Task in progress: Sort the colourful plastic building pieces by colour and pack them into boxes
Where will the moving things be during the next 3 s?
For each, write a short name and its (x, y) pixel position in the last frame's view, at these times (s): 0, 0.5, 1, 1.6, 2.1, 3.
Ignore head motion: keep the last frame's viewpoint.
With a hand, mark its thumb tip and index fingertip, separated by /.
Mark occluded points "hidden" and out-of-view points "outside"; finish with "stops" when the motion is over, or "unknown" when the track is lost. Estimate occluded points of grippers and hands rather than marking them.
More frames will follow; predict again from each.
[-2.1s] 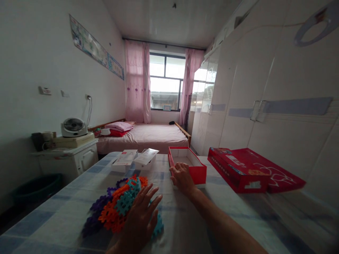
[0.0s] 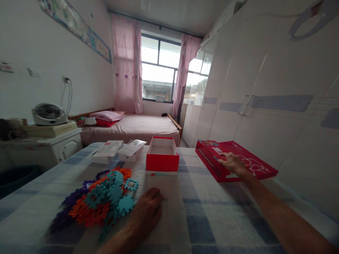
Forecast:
shallow white box lid: (162, 174) (162, 174) (160, 171) (158, 168) stops
red shoebox with hinged lid: (220, 159) (217, 160) (219, 162) (218, 159) (218, 160) (215, 199)
left hand: (159, 205)/(165, 198) (160, 207)/(165, 199) (159, 207)/(164, 198) (158, 206)/(164, 197) (158, 206)/(164, 196) (180, 218)/(189, 204)
right hand: (221, 159)/(222, 156) (218, 158)/(215, 157) unknown

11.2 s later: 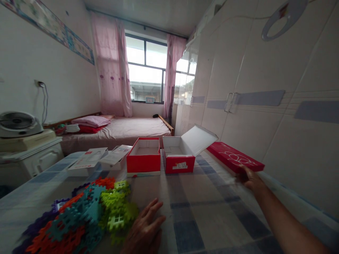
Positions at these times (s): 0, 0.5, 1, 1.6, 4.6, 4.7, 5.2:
red lid with flower outline: hidden (222, 149) (215, 172) (216, 178) stops
shallow beige box tray: (238, 174) (238, 174) (238, 174) (232, 159) (129, 165) (132, 166) hidden
left hand: (155, 228)/(165, 221) (155, 226)/(165, 221) (155, 226)/(164, 221) (155, 226)/(164, 220) (118, 220)/(139, 218) (118, 220)/(138, 218) (143, 199)/(161, 203)

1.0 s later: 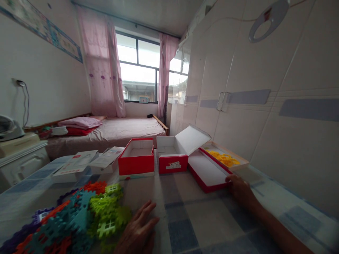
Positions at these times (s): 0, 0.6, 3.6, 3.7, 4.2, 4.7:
shallow beige box tray: (225, 157) (225, 156) (64, 191) (71, 191) hidden hidden
left hand: (149, 228)/(159, 222) (149, 228)/(158, 222) (109, 226)/(131, 222) (109, 226)/(131, 222) (135, 202)/(154, 204) (155, 217)/(164, 221)
right hand: (233, 187)/(226, 181) (232, 171)/(228, 167) unknown

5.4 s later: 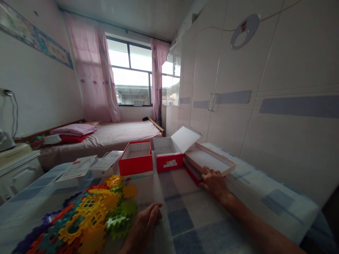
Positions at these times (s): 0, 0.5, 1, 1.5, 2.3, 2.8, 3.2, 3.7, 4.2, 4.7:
red lid with flower outline: (196, 174) (202, 161) (196, 169) stops
shallow beige box tray: (209, 159) (216, 152) (205, 157) stops
pile of colourful plastic building pieces: (85, 217) (85, 217) (85, 217) (94, 222) (99, 222) (116, 222) (118, 223) (109, 229) (111, 231) (114, 233)
left hand: (158, 206)/(164, 209) (158, 206)/(164, 209) (155, 208)/(162, 203) (45, 214)/(49, 214) (138, 200)/(138, 189) (111, 179)/(113, 177) (118, 181)/(116, 178) (130, 196)/(134, 182) unknown
right hand: (200, 182)/(203, 178) (208, 163)/(205, 161) (184, 171)/(182, 165) (160, 192)/(158, 189) stops

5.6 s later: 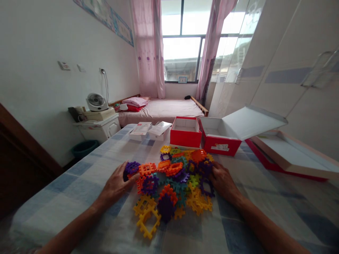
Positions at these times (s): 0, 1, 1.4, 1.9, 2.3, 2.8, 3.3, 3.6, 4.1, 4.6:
pile of colourful plastic building pieces: (169, 183) (183, 185) (184, 186) (187, 182) (188, 182) (189, 182) (190, 188) (188, 184) (195, 189) (197, 187)
left hand: (138, 173)/(128, 161) (201, 214)/(206, 177) (149, 250)/(162, 194) (199, 192)/(199, 169) (170, 144)/(171, 142) (180, 152)/(178, 147) (203, 158)/(207, 154) (165, 160)/(161, 156) (211, 169)/(212, 159) outside/(199, 213)
right hand: (209, 171)/(204, 170) (208, 172)/(202, 167) (207, 171)/(204, 169) (205, 175)/(200, 167) (210, 175)/(203, 168) (210, 176)/(205, 170) (220, 170)/(215, 168) (221, 162)/(217, 157) (215, 164)/(210, 159) (216, 162)/(211, 158)

